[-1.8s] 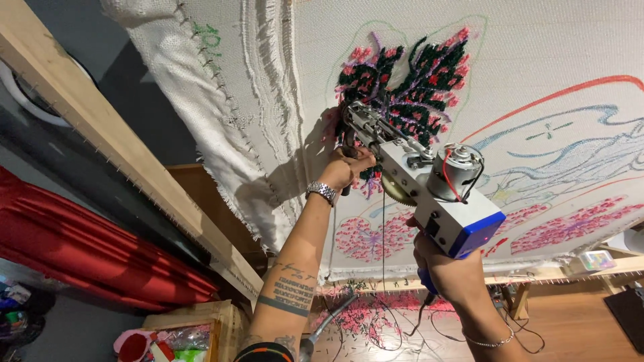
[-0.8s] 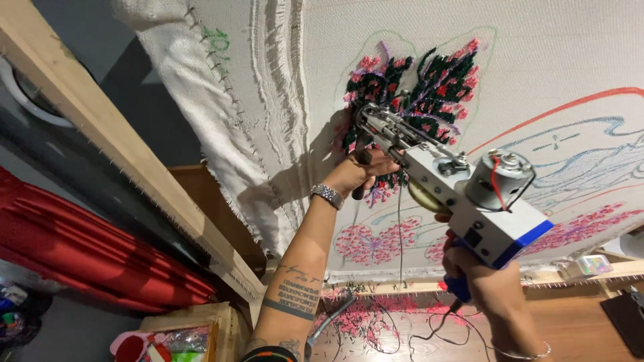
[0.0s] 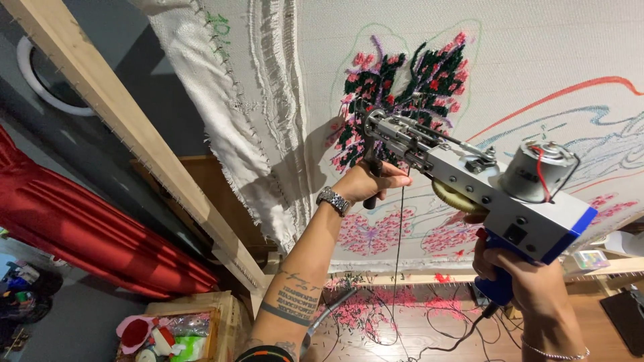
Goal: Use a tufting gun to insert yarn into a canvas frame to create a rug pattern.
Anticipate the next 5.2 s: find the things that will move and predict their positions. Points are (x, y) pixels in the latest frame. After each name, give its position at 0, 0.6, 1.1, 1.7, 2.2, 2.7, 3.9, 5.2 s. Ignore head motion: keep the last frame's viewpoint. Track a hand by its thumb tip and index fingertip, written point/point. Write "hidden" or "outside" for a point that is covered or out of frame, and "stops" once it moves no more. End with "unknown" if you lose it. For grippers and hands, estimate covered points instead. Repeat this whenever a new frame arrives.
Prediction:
silver and blue tufting gun: (485, 191) (458, 175) (417, 177) (438, 184) (467, 177) (496, 184) (408, 179) (465, 171)
left hand: (408, 180)/(406, 181) (399, 169)/(400, 170) (377, 156)/(372, 159) (385, 156)/(385, 153) (398, 161)/(403, 163) (409, 171)/(415, 171) (374, 156)/(365, 163) (396, 160)/(402, 161)
right hand: (485, 255)/(484, 232) (457, 236)/(451, 210) (420, 228)/(426, 214) (432, 239)/(429, 220) (467, 245)/(459, 208) (498, 255)/(488, 220) (418, 233)/(424, 214) (464, 241)/(462, 207)

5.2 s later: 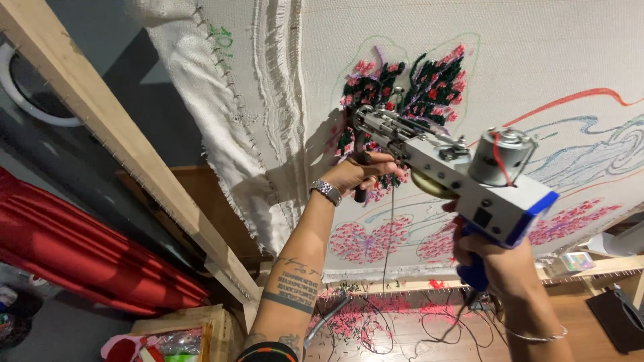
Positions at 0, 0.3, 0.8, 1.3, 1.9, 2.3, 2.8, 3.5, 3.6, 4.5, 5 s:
silver and blue tufting gun: (460, 177) (492, 185) (470, 178) (461, 176) (405, 185) (418, 181) (425, 181) (477, 190) (485, 192) (452, 173) (413, 181)
left hand: (392, 167)/(397, 167) (405, 173)/(411, 175) (397, 182)/(399, 184) (393, 176)/(396, 176) (368, 158)/(360, 167) (366, 162)/(368, 165) (373, 151)/(374, 153) (401, 174)/(408, 173) (404, 174)/(411, 175) (396, 178)/(394, 180) (373, 157)/(371, 159)
right hand: (461, 245)/(458, 212) (494, 255)/(482, 221) (476, 249)/(464, 220) (464, 245)/(455, 220) (419, 233)/(428, 203) (419, 235)/(412, 219) (423, 234)/(417, 219) (480, 257)/(469, 220) (487, 262)/(475, 223) (463, 244)/(451, 215) (428, 234)/(435, 208)

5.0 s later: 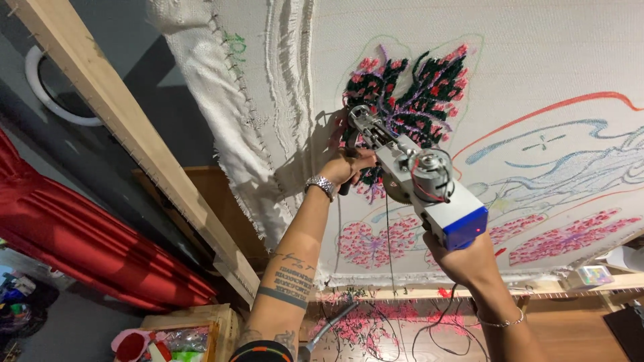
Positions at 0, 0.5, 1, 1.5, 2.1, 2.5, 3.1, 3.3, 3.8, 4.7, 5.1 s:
silver and blue tufting gun: (415, 183) (424, 185) (426, 185) (445, 189) (491, 198) (490, 203) (460, 186) (429, 183) (421, 189) (437, 191) (484, 198)
left hand: (376, 160)/(375, 162) (377, 156)/(369, 165) (375, 156)/(368, 163) (387, 160)/(382, 165) (408, 179)/(419, 182) (409, 191)/(413, 194) (400, 180)/(405, 183) (383, 164)/(385, 170) (373, 159)/(367, 161) (376, 162)/(375, 160) (407, 179)/(413, 181)
right hand: (427, 235)/(435, 210) (425, 241)/(418, 222) (424, 241)/(419, 223) (444, 250)/(437, 217) (499, 267)/(486, 230) (493, 267)/(482, 237) (463, 254)/(456, 224) (433, 240)/(435, 219) (417, 243)/(411, 225) (435, 249)/(430, 222) (488, 266)/(476, 230)

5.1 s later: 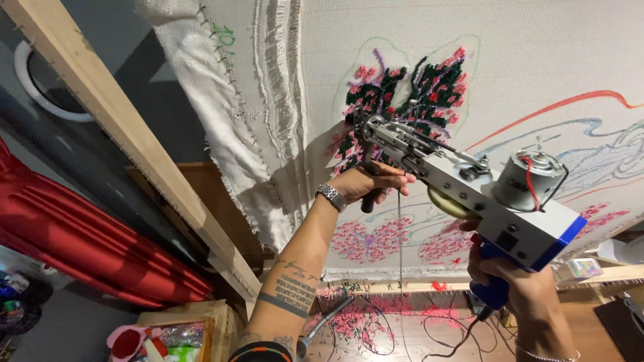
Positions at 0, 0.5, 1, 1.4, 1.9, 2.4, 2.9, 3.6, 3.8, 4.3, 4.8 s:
silver and blue tufting gun: (480, 198) (508, 232) (508, 254) (509, 255) (508, 252) (507, 255) (501, 253) (502, 254) (500, 257) stops
left hand: (403, 179)/(409, 181) (379, 167)/(375, 147) (344, 115)/(339, 97) (339, 105)/(337, 103) (339, 112)/(336, 108) (352, 120)/(344, 115) (346, 128)/(341, 125) (348, 126)/(341, 125) (353, 117)/(348, 114) (355, 111)/(348, 108) (352, 119)/(343, 116)
right hand: (483, 267)/(472, 231) (511, 301)/(501, 266) (516, 325)/(503, 289) (518, 326)/(505, 292) (516, 323)/(501, 288) (514, 326)/(500, 291) (511, 325)/(495, 289) (511, 328)/(498, 293) (509, 330)/(497, 294) stops

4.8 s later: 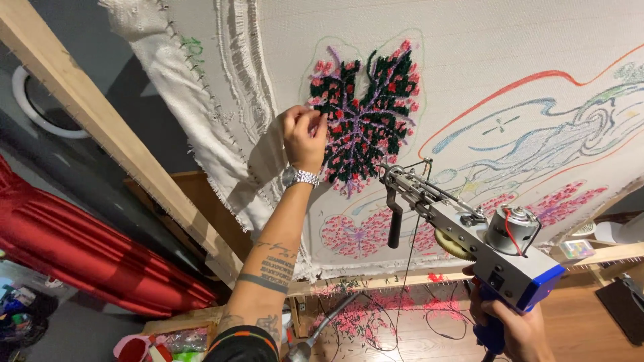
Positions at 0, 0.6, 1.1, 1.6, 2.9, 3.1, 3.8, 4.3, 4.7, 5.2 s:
silver and blue tufting gun: (474, 238) (471, 239) (477, 241) (481, 245) (479, 245) (478, 245) (467, 251) (440, 258) (448, 257) (474, 243)
left hand: (326, 118)/(318, 116) (332, 123)/(321, 109) (342, 139)/(323, 110) (342, 160)/(343, 152) (339, 132)/(329, 130) (334, 136)/(330, 137) (376, 230)/(373, 209) (379, 240)/(377, 250) (375, 240)/(380, 250) (396, 235)/(389, 236)
right hand: (484, 307)/(472, 274) (483, 309)/(471, 275) (492, 311)/(486, 280) (494, 313)/(484, 280) (493, 318)/(482, 286) (494, 318)/(486, 289) (488, 323)/(470, 286) (474, 320)/(464, 295) (469, 301)/(473, 291) (486, 292)/(483, 292)

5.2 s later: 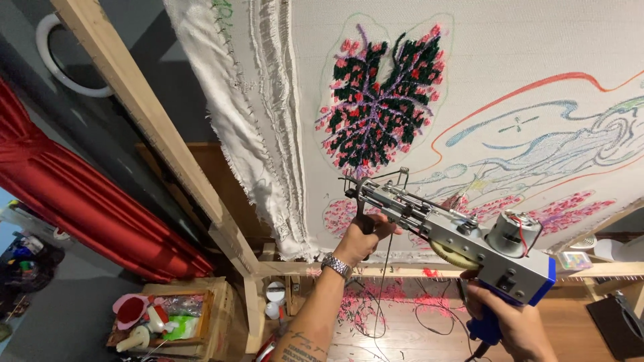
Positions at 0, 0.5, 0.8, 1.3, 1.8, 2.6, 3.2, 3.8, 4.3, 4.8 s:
silver and blue tufting gun: (469, 241) (466, 238) (453, 222) (435, 183) (420, 176) (371, 173) (391, 173) (393, 181) stops
left hand: (391, 226)/(385, 227) (392, 227)/(393, 226) (387, 211)/(386, 213) (370, 162)/(365, 153) (362, 158)/(354, 147) (335, 143)/(327, 156) (333, 134)/(316, 122) (334, 137)/(306, 113) (336, 143)/(306, 106) (335, 140)/(300, 97)
right hand: (475, 290)/(472, 290) (471, 288)/(472, 289) (457, 276)/(452, 269) (428, 233)/(427, 219) (409, 222)/(408, 209) (374, 214)/(380, 196) (388, 214)/(392, 205) (394, 226)/(398, 217) stops

